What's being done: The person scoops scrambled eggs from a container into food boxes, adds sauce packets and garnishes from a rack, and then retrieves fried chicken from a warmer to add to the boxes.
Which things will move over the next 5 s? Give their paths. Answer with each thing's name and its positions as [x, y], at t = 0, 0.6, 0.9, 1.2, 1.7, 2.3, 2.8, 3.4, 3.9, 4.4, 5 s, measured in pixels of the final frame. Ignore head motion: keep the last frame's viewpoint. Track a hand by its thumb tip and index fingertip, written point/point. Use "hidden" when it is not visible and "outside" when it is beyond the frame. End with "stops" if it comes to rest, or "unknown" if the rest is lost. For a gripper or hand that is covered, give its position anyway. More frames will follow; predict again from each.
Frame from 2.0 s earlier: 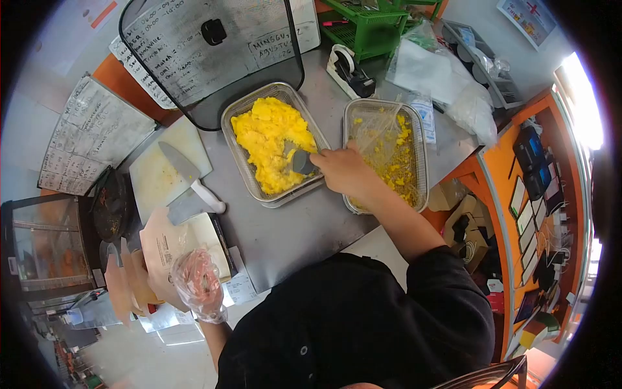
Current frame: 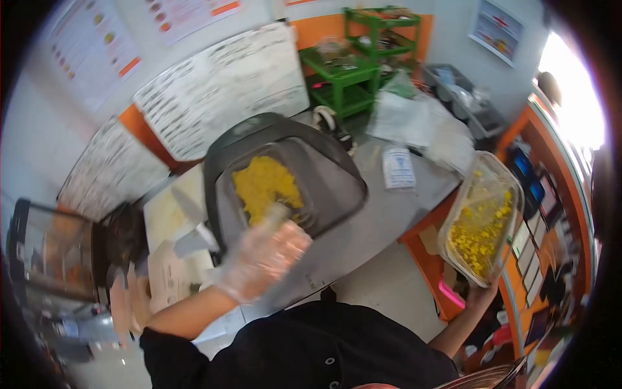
metal tray with egg scraps: [481, 219] [340, 332] [147, 352] [125, 373] outside [87, 371] [76, 359] [66, 350] [61, 334] [60, 333] hidden
black mesh food cover: [284, 185] [268, 175] stops
left hand: [278, 227]/[290, 220] outside outside outside outside outside outside unknown
right hand: [492, 273]/[494, 260] [415, 359]/[397, 321] outside/[192, 382] outside/[121, 382] outside [78, 372]/[79, 369] [68, 359]/[70, 357] [61, 350]/[62, 350] [60, 342]/[61, 340] [96, 381]/[101, 383] unknown

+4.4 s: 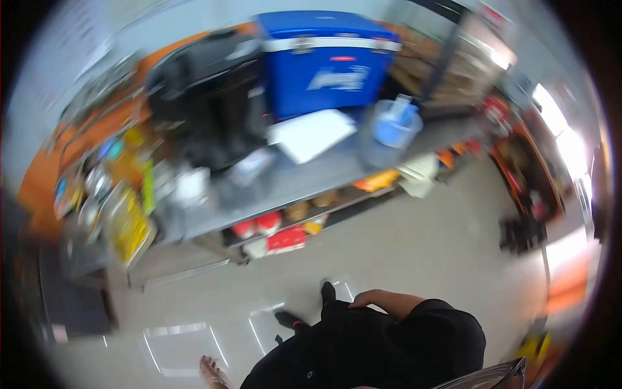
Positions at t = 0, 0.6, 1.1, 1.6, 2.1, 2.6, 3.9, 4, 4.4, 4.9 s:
left hand: [205, 359]/[206, 355] [368, 277]/[360, 277] [416, 219]/[408, 219] [484, 175]/[480, 174] [492, 156]/[488, 158] [527, 147]/[527, 147] [512, 107]/[509, 101] [510, 106]/[508, 99] [509, 107]/[507, 103] [507, 107]/[505, 104]
right hand: [348, 310]/[354, 311] [571, 279]/[573, 263] [577, 206]/[577, 205] [554, 205]/[551, 203] [526, 163]/[524, 163] [527, 150]/[528, 151] [512, 103]/[511, 101] [513, 99]/[511, 98] [508, 81]/[507, 80] [498, 69]/[498, 66]

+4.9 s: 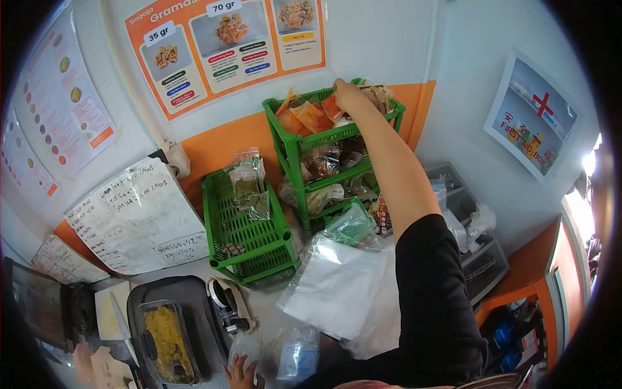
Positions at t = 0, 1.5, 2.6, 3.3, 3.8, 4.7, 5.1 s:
orange sauce packet: [331, 106] [219, 297] hidden [88, 369] stops
orange sauce packet: hidden [286, 323] outside hidden [96, 378] hidden hidden
clear bag of green garnish: [259, 205] hidden hidden hidden hidden hidden [238, 217]
left hand: [260, 377]/[256, 362] [221, 363]/[198, 330] unknown
right hand: [342, 96]/[339, 85] [221, 301]/[215, 284] outside/[131, 381] unknown

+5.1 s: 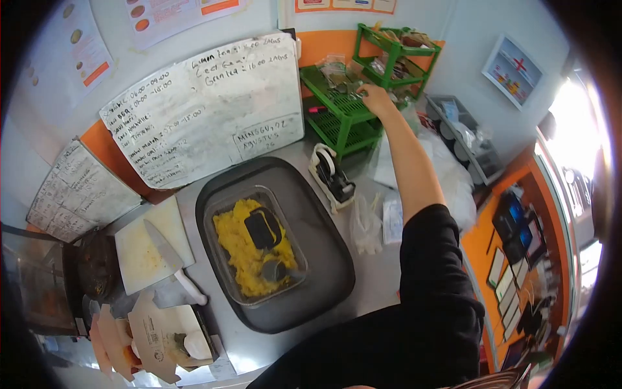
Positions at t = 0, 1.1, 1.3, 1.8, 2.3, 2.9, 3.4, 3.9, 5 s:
clear bag of green garnish: hidden [289, 173] [255, 270] [126, 362] [109, 357] [112, 360] stops
clear bag of green garnish: [356, 89] [334, 175] [292, 272] [207, 310] [135, 345] [127, 361] [132, 365] stops
left hand: [207, 351]/[199, 342] [239, 352]/[233, 335] [238, 344]/[204, 298] [122, 382]/[111, 378] [103, 367]/[100, 366] [111, 364]/[108, 363] [112, 370]/[104, 367] outside [195, 372]/[175, 358]
right hand: [362, 97]/[359, 89] [324, 145]/[319, 152] [271, 252]/[270, 256] [217, 319]/[207, 292] [137, 344]/[135, 337] [129, 362]/[124, 357] [135, 365]/[137, 361] outside [227, 374]/[214, 365]

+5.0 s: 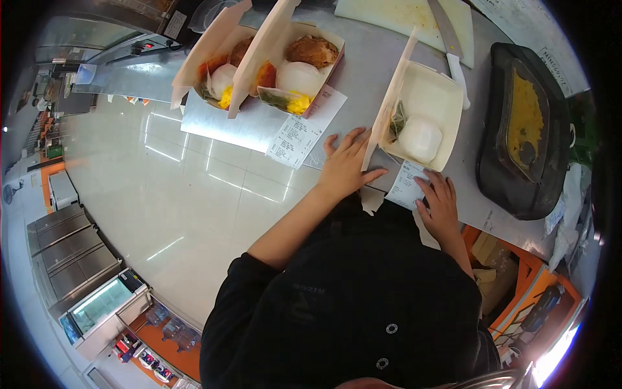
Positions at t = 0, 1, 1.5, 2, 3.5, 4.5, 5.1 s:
left hand: [384, 173]/[372, 134] [384, 171]/[375, 135] [373, 174]/[370, 146] [187, 107]/[172, 112] [190, 110]/[181, 110] [190, 111]/[179, 110] [187, 114]/[180, 112]
right hand: [420, 203]/[419, 181] [422, 196]/[420, 175] [427, 189]/[425, 169] [435, 187]/[438, 170] [455, 188]/[464, 176] [464, 182]/[472, 172] [455, 192]/[464, 181]

